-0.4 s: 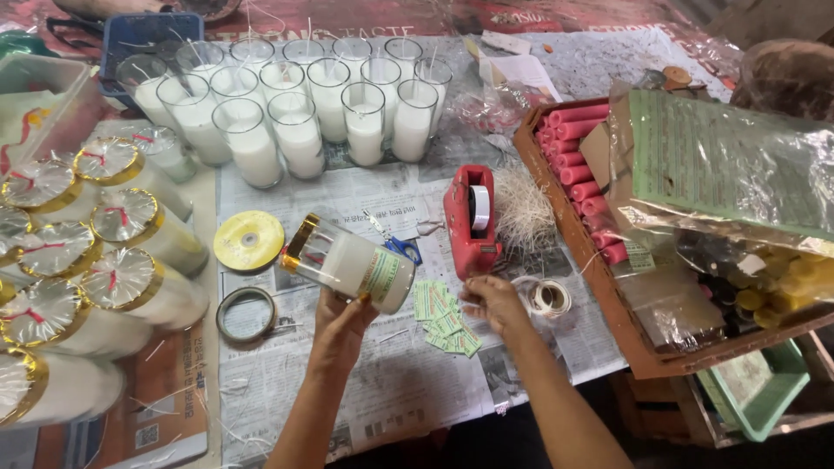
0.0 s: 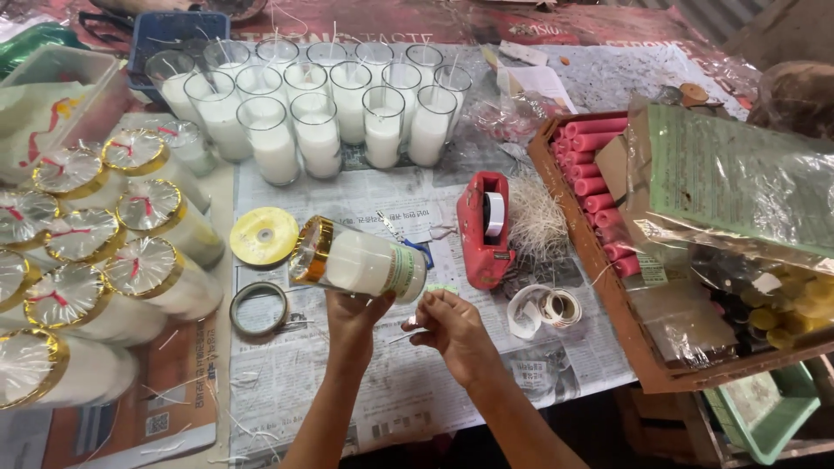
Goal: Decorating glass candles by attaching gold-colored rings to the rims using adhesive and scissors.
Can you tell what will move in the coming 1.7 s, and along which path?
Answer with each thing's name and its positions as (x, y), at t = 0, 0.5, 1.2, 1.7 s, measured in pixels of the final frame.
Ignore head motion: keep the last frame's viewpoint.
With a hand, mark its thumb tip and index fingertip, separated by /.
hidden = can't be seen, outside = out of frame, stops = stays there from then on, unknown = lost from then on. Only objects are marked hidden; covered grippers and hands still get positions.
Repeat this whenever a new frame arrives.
left hand: (392, 294)/(362, 260) (395, 301)/(342, 253) (389, 293)/(334, 254) (375, 300)/(330, 238)
right hand: (425, 297)/(424, 308) (400, 282)/(403, 309) (383, 333)/(395, 324) (409, 337)/(411, 330)

